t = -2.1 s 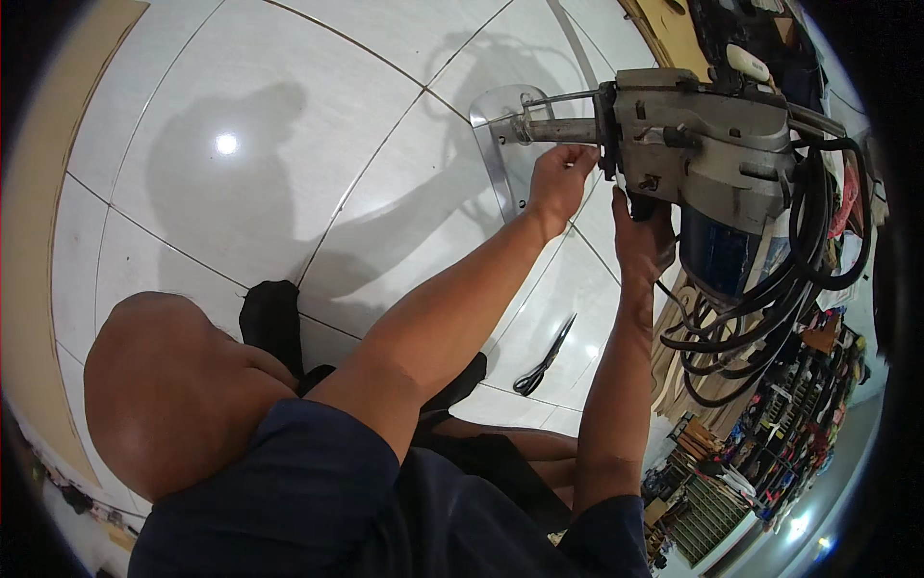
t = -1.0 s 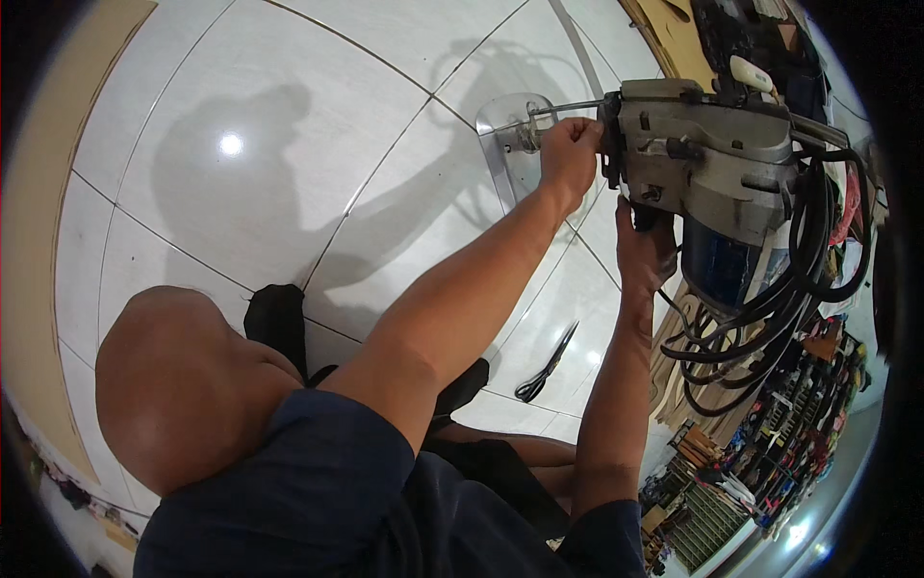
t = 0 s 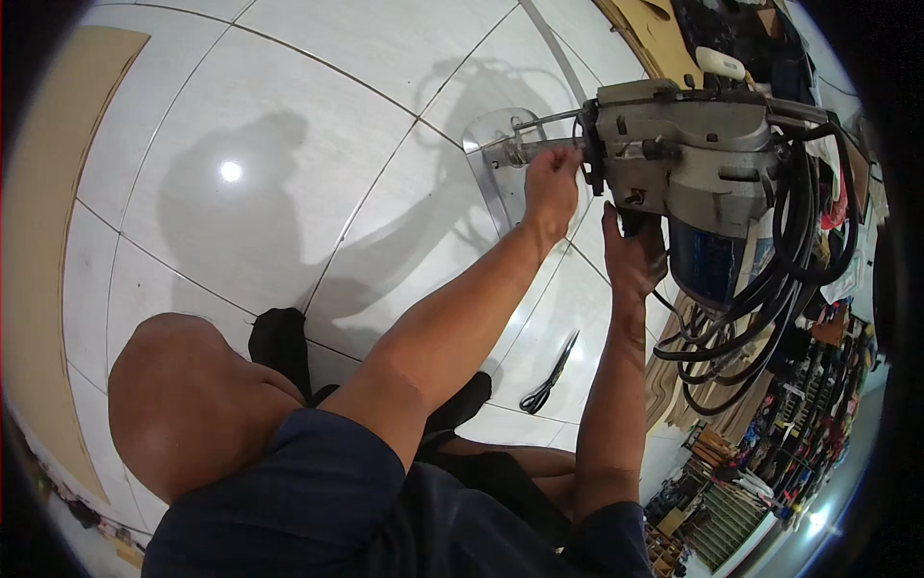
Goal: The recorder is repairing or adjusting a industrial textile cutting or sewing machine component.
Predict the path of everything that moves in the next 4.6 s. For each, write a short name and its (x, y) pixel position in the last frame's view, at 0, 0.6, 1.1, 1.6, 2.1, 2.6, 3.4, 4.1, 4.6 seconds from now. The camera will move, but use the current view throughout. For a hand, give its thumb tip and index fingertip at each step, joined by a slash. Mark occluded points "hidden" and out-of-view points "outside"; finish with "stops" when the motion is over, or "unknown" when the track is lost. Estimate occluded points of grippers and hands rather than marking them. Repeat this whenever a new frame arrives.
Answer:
gray fabric cutting machine with coiled cord: (690, 171) (680, 170) (669, 198) (662, 76) outside (616, 25) stops
black tailor scissors: (553, 377) (553, 377) (553, 377) (553, 377) (548, 376) (544, 340) (515, 194) (520, 196) (536, 331)
thin worn abrasive belt strip: (576, 133) hidden hidden hidden hidden hidden (520, 89) (507, 86) (321, 53)
left hand: (575, 152)/(580, 161) (575, 133)/(578, 138) (532, 173)/(527, 160) (505, 123)/(500, 98) outside (504, 88)/(491, 84) (519, 90)/(512, 91) (503, 89)/(498, 94) (304, 85)/(306, 89)
right hand: (611, 207)/(651, 201) (615, 234)/(624, 228) (556, 189)/(572, 173) (486, 403)/(489, 366) (533, 394)/(544, 396) (529, 372)/(535, 360) (496, 240)/(501, 249) (502, 246)/(501, 251) (524, 364)/(537, 364)

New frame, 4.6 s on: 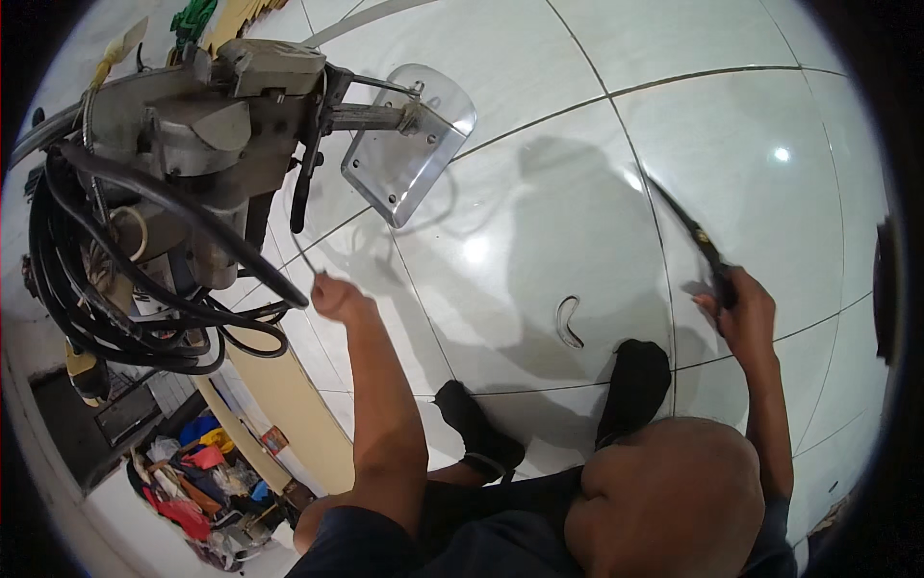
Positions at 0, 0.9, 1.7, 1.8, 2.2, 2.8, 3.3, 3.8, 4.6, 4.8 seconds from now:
gray fabric cutting machine with coiled cord: (195, 152) (195, 152) (195, 152) (195, 152) (195, 152) (207, 168) (201, 156) (211, 144) stops
black tailor scissors: (699, 237) (772, 269) stops
small abrasive sharpening belt loop: (567, 321) (577, 332) (476, 251) (455, 249) (405, 142) (351, 97) (338, 85) stops
left hand: (319, 276)/(327, 270) (598, 318)/(592, 299) (463, 234)/(466, 232) (441, 229)/(448, 223) (308, 233)/(289, 240) (273, 217)/(240, 231) (276, 233)/(247, 242) (285, 230)/(265, 242) stops
right hand: (704, 298)/(726, 284) (760, 328)/(751, 317) (482, 243)/(477, 240) (465, 235)/(461, 237) (409, 136)/(408, 144) (364, 94)/(366, 99) (356, 85)/(353, 94) (343, 83)/(345, 89) (343, 85)/(336, 83) (342, 84)/(333, 83)

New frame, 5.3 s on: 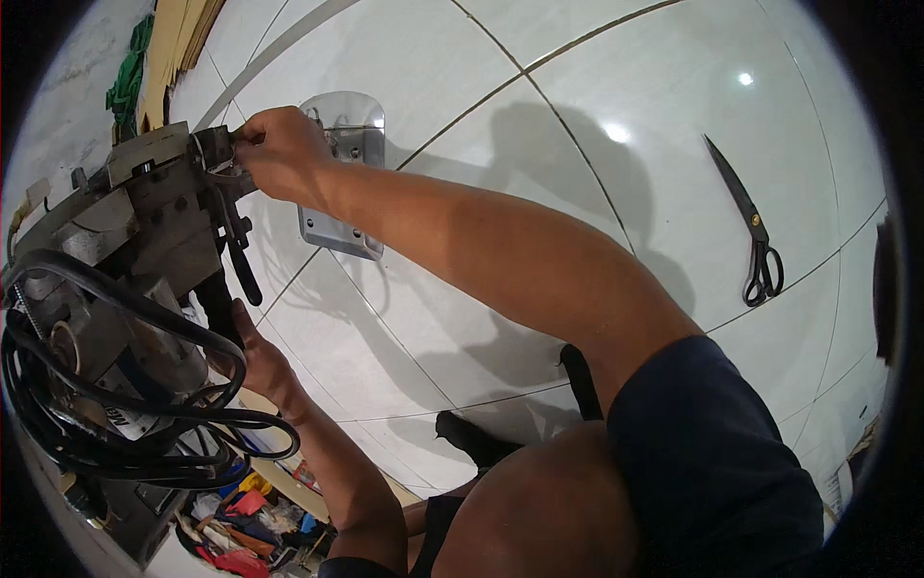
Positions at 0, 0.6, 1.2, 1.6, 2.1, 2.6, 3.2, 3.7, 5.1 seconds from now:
small abrasive sharpening belt loop: (235, 152) (235, 152) (233, 151) (250, 167) (242, 177) (249, 173) (247, 161) (248, 164) (245, 181)
right hand: (243, 152)/(242, 151) (239, 148)/(232, 143) (234, 152)/(231, 142) (248, 185)/(245, 164) (239, 194)/(259, 201) (261, 198)/(270, 185) (256, 183)/(267, 173) (257, 184)/(260, 175) (243, 195)/(241, 181)

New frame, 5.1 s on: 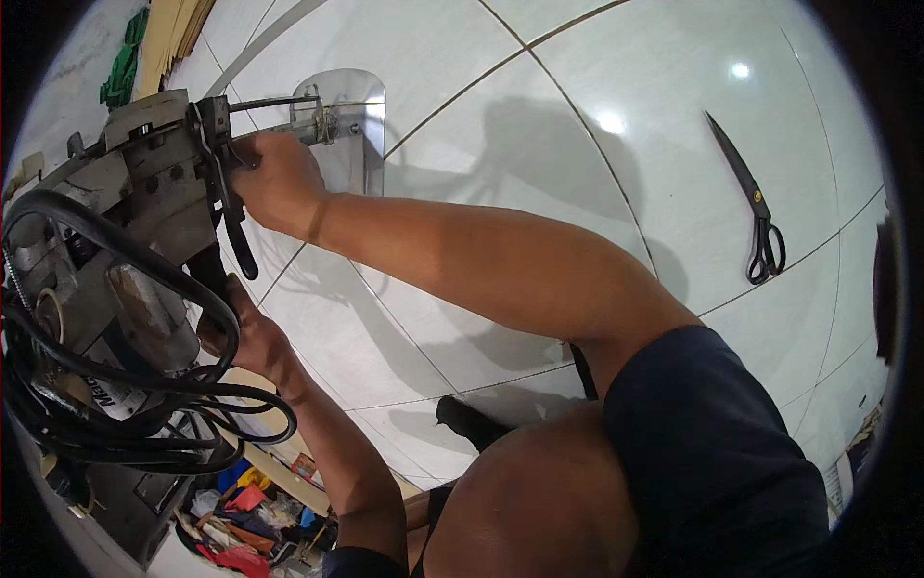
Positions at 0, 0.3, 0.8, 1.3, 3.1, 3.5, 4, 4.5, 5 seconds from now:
small abrasive sharpening belt loop: (241, 158) (243, 154) (249, 145) (247, 140) (250, 133) (246, 138) (247, 131) stops
right hand: (238, 171)/(237, 158) (232, 171)/(230, 165) (237, 164)/(233, 145) (238, 163)/(233, 143) (237, 155)/(237, 145) (229, 158)/(225, 150) (235, 152)/(232, 142) (239, 151)/(233, 149) (257, 147)/(254, 136)

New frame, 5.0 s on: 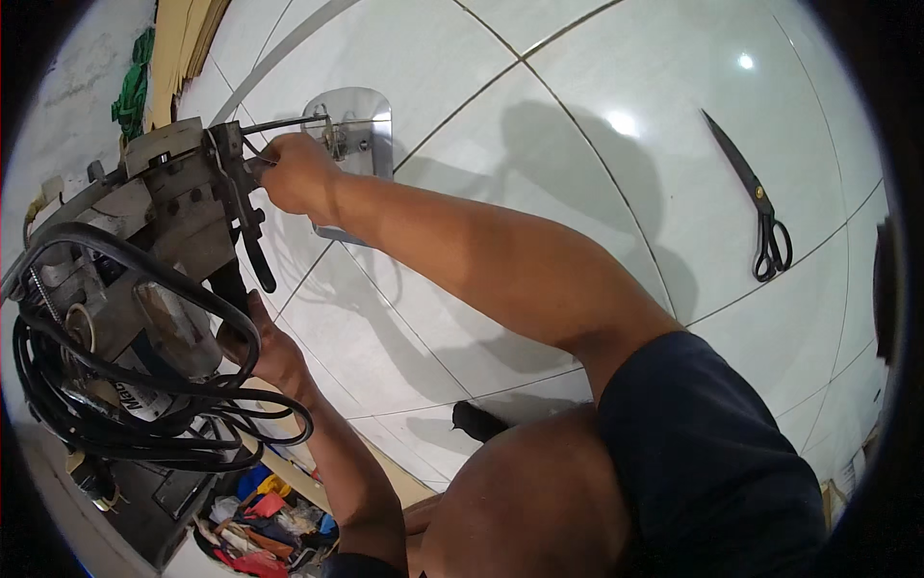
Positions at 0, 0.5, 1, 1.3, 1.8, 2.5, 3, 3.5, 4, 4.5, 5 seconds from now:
small abrasive sharpening belt loop: (257, 152) (256, 158) (259, 173) (257, 177) (253, 178) (251, 158) (253, 151) (262, 181) (261, 181) (262, 190) (261, 190)
left hand: (257, 293)/(240, 313) (247, 296)/(233, 317) (246, 295)/(234, 309) (245, 298)/(232, 313) (247, 298)/(231, 315) (248, 301)/(230, 319) (253, 303)/(239, 292) (249, 300)/(240, 312) stops
right hand: (268, 168)/(265, 158) (259, 184)/(255, 178) (257, 188)/(250, 177) (257, 189)/(249, 180) (259, 185)/(253, 181) (250, 176)/(256, 184) (241, 175)/(235, 168) (238, 176)/(235, 163) (241, 178)/(237, 166) (247, 176)/(247, 167) (242, 172)/(238, 166)

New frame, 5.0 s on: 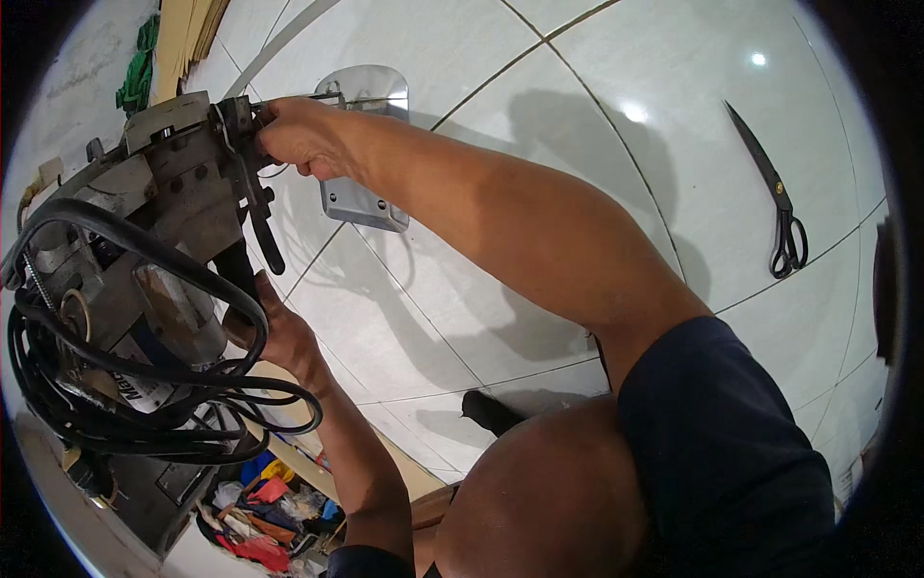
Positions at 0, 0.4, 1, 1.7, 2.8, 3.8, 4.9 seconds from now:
small abrasive sharpening belt loop: (273, 168) (267, 147) (255, 129) (272, 169) (275, 181) (271, 148) (274, 154)
left hand: (260, 277)/(250, 299) (257, 276)/(247, 298) (254, 281)/(239, 289) (259, 276)/(236, 291) (251, 229)/(191, 259) (246, 216)/(193, 218) (244, 215)/(195, 227)
right hand: (254, 149)/(249, 143) (258, 162)/(264, 143) (258, 130)/(247, 128) (260, 188)/(267, 185) (283, 191)/(280, 186) (285, 171)/(267, 192) (269, 184)/(275, 187)

